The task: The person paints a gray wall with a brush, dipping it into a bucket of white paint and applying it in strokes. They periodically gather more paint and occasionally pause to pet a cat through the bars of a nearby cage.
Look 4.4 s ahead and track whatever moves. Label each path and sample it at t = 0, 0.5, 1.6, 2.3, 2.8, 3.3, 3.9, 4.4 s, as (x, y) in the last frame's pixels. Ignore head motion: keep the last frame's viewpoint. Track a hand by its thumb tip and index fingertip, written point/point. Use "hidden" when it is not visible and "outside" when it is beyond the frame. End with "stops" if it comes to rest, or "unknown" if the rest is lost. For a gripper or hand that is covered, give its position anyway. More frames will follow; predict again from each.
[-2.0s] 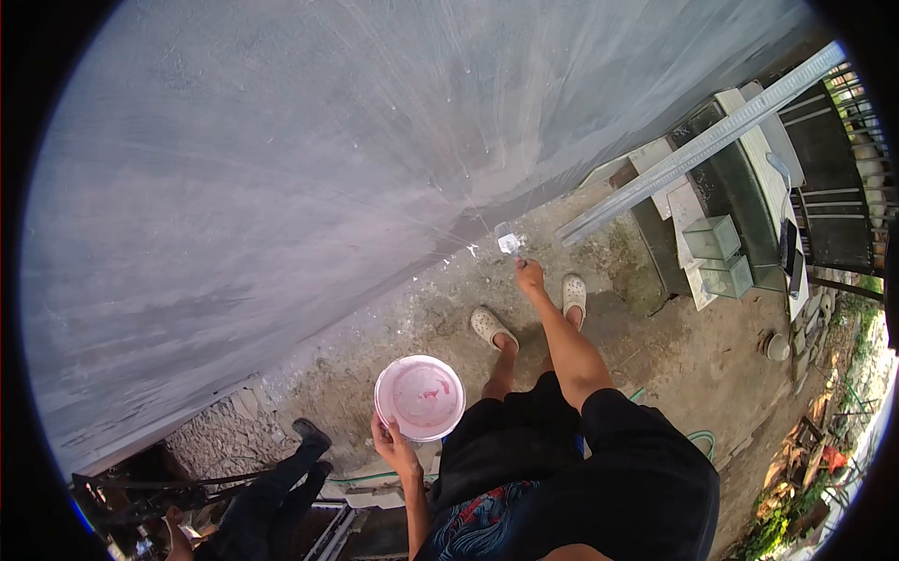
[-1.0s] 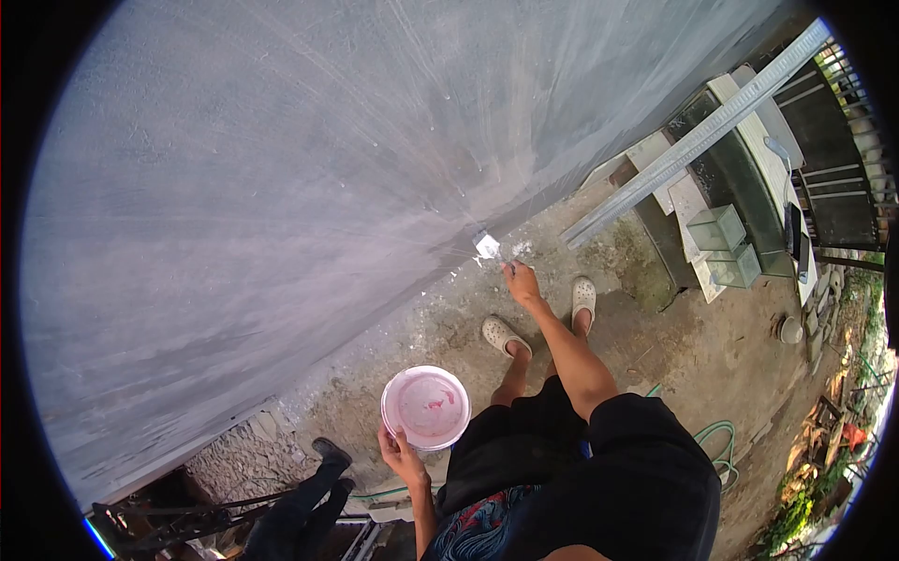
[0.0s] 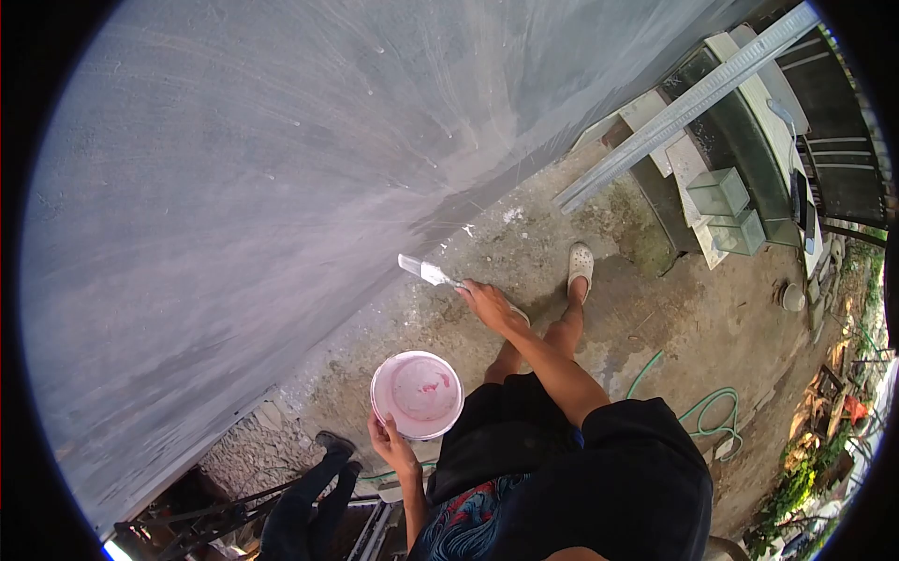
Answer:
small paint bucket with colorful label: (417, 396) (421, 392) (426, 383) (434, 384) (442, 382) (440, 388) (433, 386) (434, 379)
paintbrush with gray handle: (435, 276) (467, 233) (499, 220) (499, 216) (448, 258) (493, 203) (502, 220) (464, 249)
left hand: (388, 416)/(381, 404) (393, 412)/(384, 401) (395, 406)/(385, 395) (404, 407)/(394, 397) (411, 407)/(403, 395) (411, 411)/(401, 399) (404, 409)/(394, 398) (406, 401)/(396, 390)
right hand: (460, 293)/(465, 288) (481, 260)/(484, 265) (506, 237)/(509, 244) (509, 241)/(510, 245) (479, 290)/(482, 284) (507, 225)/(510, 232) (508, 236)/(511, 241) (493, 278)/(496, 273)

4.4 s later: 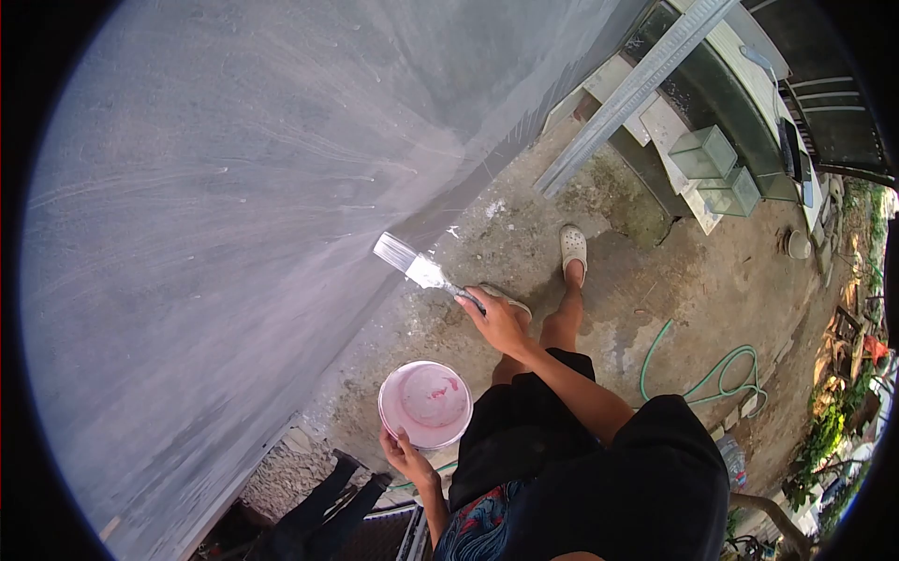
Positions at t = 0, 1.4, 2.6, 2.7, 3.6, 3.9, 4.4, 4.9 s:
small paint bucket with colorful label: (426, 404) (422, 405) (749, 299) (758, 294) (649, 550) outside (531, 484) (561, 338)
paintbrush with gray handle: (428, 275) (463, 219) (774, 286) (775, 298) (698, 521) outside (691, 486) (802, 252)
left hand: (400, 429)/(391, 419) (398, 431)/(389, 423) (726, 299)/(734, 250) (738, 294)/(746, 247) (609, 560)/outside outside (477, 514)/(448, 503) (532, 388)/(512, 375)
right hand: (461, 300)/(466, 293) (478, 237)/(481, 242) (773, 333)/(774, 317) (773, 345)/(773, 330) (716, 518)/(710, 519) outside/(624, 542) (760, 478)/(730, 477) (828, 292)/(800, 300)

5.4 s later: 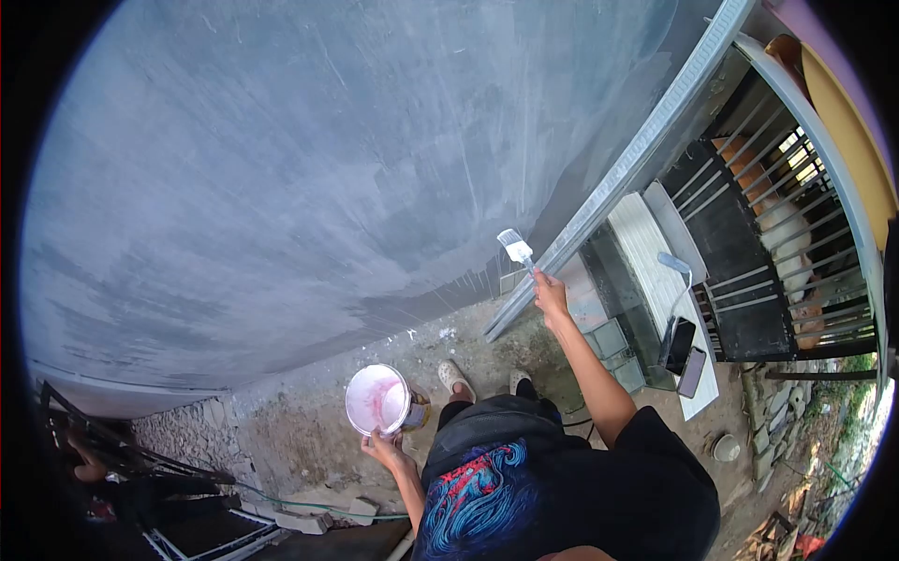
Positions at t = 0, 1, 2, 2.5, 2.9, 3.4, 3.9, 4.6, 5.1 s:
small paint bucket with colorful label: (382, 401) (388, 387) (388, 382) (396, 376) (383, 392) (394, 388) (382, 440) (251, 480) (200, 507)
paintbrush with gray handle: (521, 254) (524, 239) (535, 219) (509, 222) (501, 241) (501, 239) (471, 243) (246, 476) (193, 504)
left hand: (374, 428)/(369, 432) (376, 412)/(369, 416) (375, 408)/(368, 411) (383, 402)/(374, 405) (370, 420)/(366, 423) (382, 417)/(374, 421) (377, 469)/(369, 466) (247, 505)/(232, 498) (205, 524)/(188, 516)
right hand: (534, 268)/(527, 276) (537, 258)/(530, 266) (548, 237)/(541, 246) (533, 251)/(527, 258) (519, 256)/(512, 268) (519, 267)/(521, 272) (493, 263)/(487, 275) (273, 472)/(254, 465) (213, 503)/(198, 505)

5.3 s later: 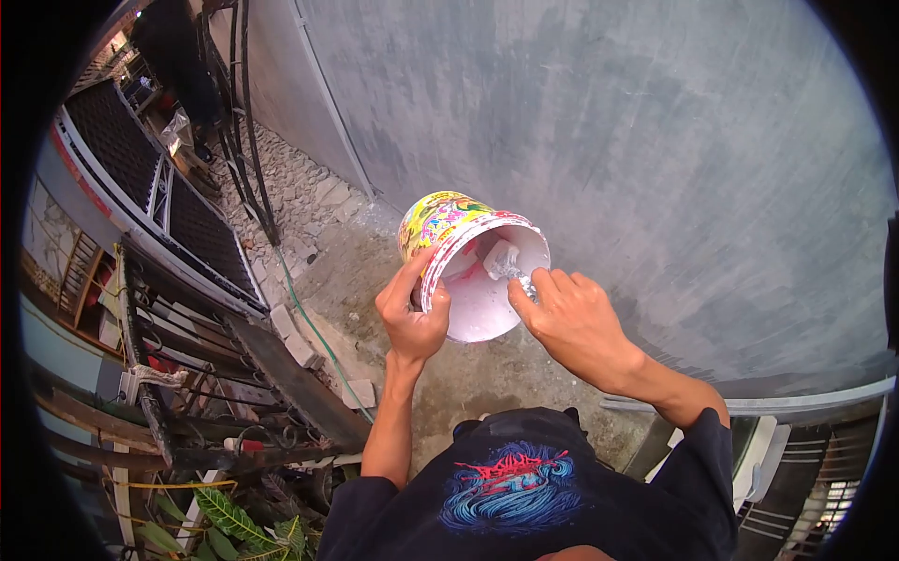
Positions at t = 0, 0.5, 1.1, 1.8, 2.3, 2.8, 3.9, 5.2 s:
small paint bucket with colorful label: (472, 265) (501, 248) (600, 239) (751, 260) (759, 210) (702, 181) (655, 209) (653, 213)
paintbrush with gray handle: (507, 265) (518, 248) (629, 220) (757, 280) (763, 225) (803, 196) (829, 179) hidden
left hand: (435, 287)/(429, 247) (453, 248)/(452, 213) (584, 180)/(604, 167) (756, 220)/(760, 212) (762, 174)/(765, 165) (694, 136)/(693, 128) (649, 170)/(645, 163) (643, 174)/(637, 169)
right hand: (543, 303)/(530, 283) (563, 271)/(559, 251) (664, 275)/(658, 252) (774, 317)/(768, 294) (789, 245)/(781, 239) (843, 224)/(834, 228) (836, 211)/(843, 207) unknown

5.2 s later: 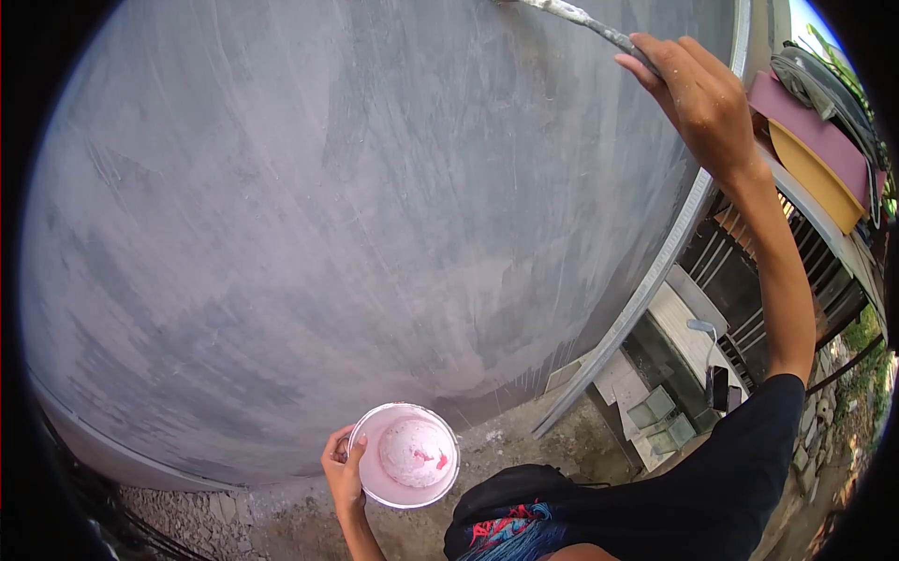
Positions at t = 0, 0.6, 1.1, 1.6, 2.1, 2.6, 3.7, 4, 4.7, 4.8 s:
paintbrush with gray handle: (577, 17) (458, 50) (502, 214) (476, 118) (467, 79) (494, 185) (517, 279) (478, 72) (513, 121) (505, 29)
left hand: (364, 439)/(355, 428) (363, 446)/(355, 436) (365, 448)/(357, 438) (365, 448)/(356, 438) (366, 447)/(358, 436) (368, 450)/(361, 440) (379, 441)/(374, 428) (385, 438)/(381, 424) stops
right hand: (629, 65)/(636, 39) (533, 65)/(530, 36) (547, 264)/(548, 248) (530, 198)/(518, 156) (527, 144)/(519, 103) (550, 248)/(561, 229) (561, 322)/(588, 325) (567, 157)/(618, 178) (579, 231)/(615, 249) (590, 147)/(633, 153)

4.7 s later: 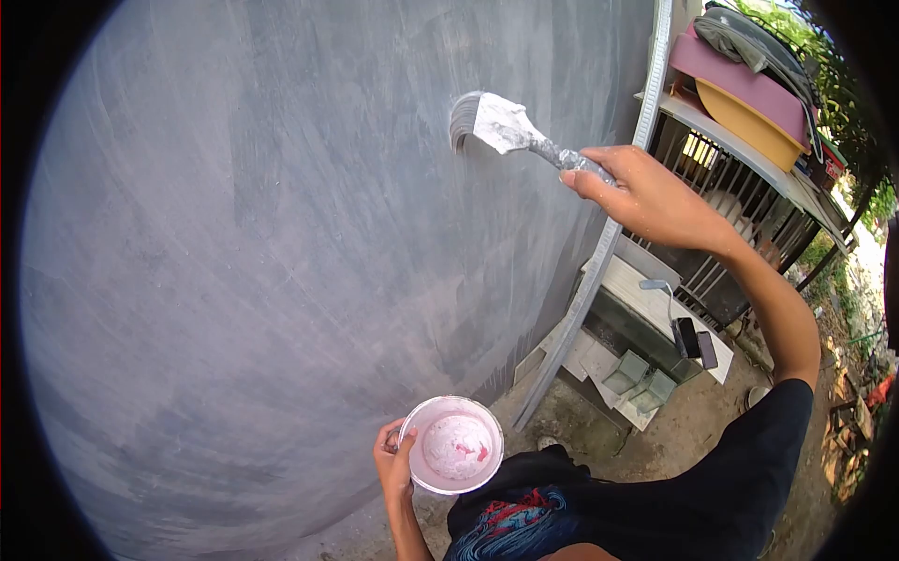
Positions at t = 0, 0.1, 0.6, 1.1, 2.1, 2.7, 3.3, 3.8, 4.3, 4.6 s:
small paint bucket with colorful label: (451, 445) (451, 444) (451, 444) (454, 444) (507, 463) (543, 554) outside outside outside outside
paintbrush with gray handle: (514, 130) (529, 73) (519, 246) (505, 81) (528, 427) (550, 518) outside outside (424, 550) (369, 543)
left hand: (413, 432)/(404, 422) (414, 431)/(405, 422) (414, 431)/(404, 421) (413, 433)/(403, 424) (497, 497)/(486, 510) outside outside outside outside outside
right hand: (572, 195)/(591, 208) (588, 140)/(601, 142) (566, 274)/(588, 277) (563, 159)/(580, 160) (544, 382)/(546, 382) (550, 481)/(541, 489) unknown

